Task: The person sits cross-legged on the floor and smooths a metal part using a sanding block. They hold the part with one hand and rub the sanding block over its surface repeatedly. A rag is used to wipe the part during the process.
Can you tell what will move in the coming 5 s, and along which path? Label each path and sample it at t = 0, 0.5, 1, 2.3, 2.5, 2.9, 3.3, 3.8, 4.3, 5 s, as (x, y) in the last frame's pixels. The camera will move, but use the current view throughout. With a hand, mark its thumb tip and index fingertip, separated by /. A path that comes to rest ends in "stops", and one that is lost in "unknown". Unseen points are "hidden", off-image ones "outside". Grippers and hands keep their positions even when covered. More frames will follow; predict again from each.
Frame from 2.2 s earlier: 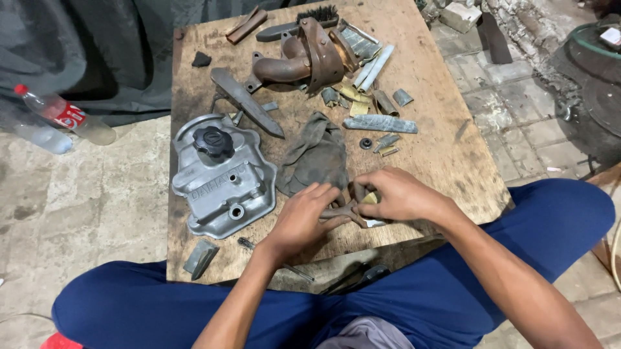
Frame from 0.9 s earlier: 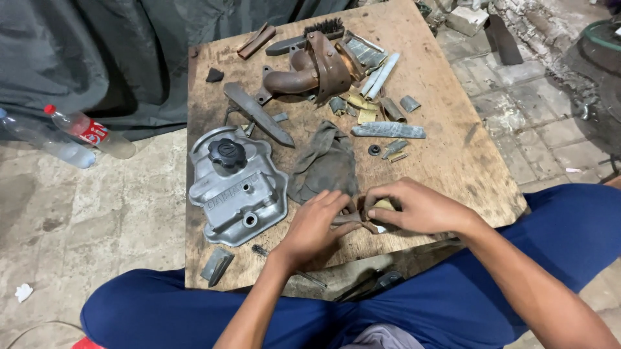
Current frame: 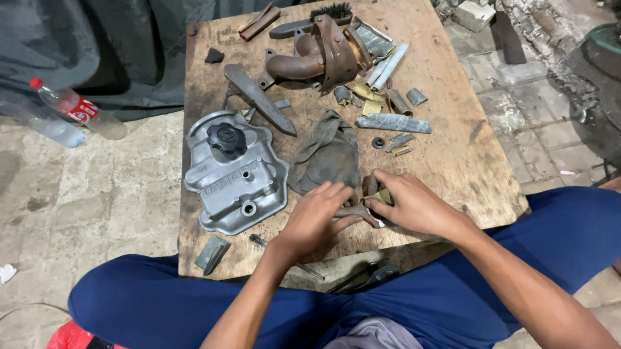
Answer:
right hand: (377, 206)/(372, 190) (375, 212)/(365, 198) (376, 204)/(365, 193) (373, 204)/(361, 185) (372, 202)/(363, 180) (367, 213)/(359, 199) (367, 205)/(358, 191) (363, 205)/(350, 190) (368, 211)/(355, 196) (369, 212)/(355, 196)

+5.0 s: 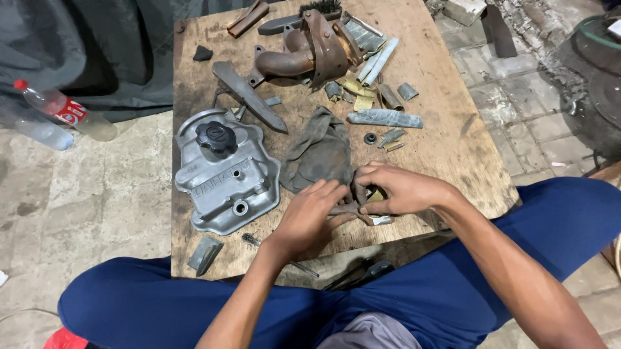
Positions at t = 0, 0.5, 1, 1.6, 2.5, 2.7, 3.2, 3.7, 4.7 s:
right hand: (363, 209)/(349, 193) (360, 204)/(352, 194) (363, 206)/(353, 194) (361, 204)/(351, 192) (362, 208)/(353, 194) (362, 201)/(352, 184) (371, 206)/(352, 181) (374, 207)/(362, 195) (374, 206)/(369, 207)

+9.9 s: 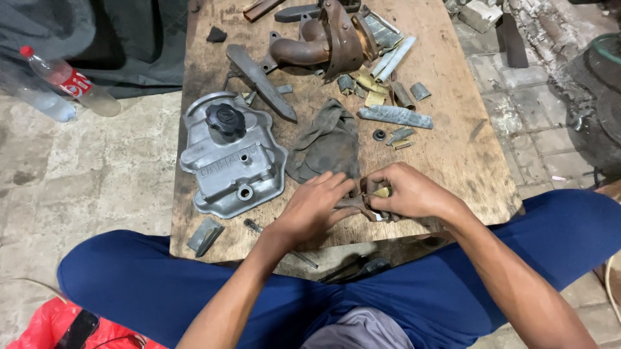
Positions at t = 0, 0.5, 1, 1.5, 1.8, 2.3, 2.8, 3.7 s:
yellow-brown folded sandpaper block: (380, 191) (381, 193) (380, 192) (391, 169) (384, 195) (380, 195) (378, 193) (378, 186)
right hand: (375, 201)/(372, 203) (378, 204)/(377, 205) (376, 202)/(375, 204) (388, 175)/(381, 167) (380, 208)/(365, 188) (376, 208)/(370, 201) (368, 209)/(375, 202) (368, 202)/(377, 194)

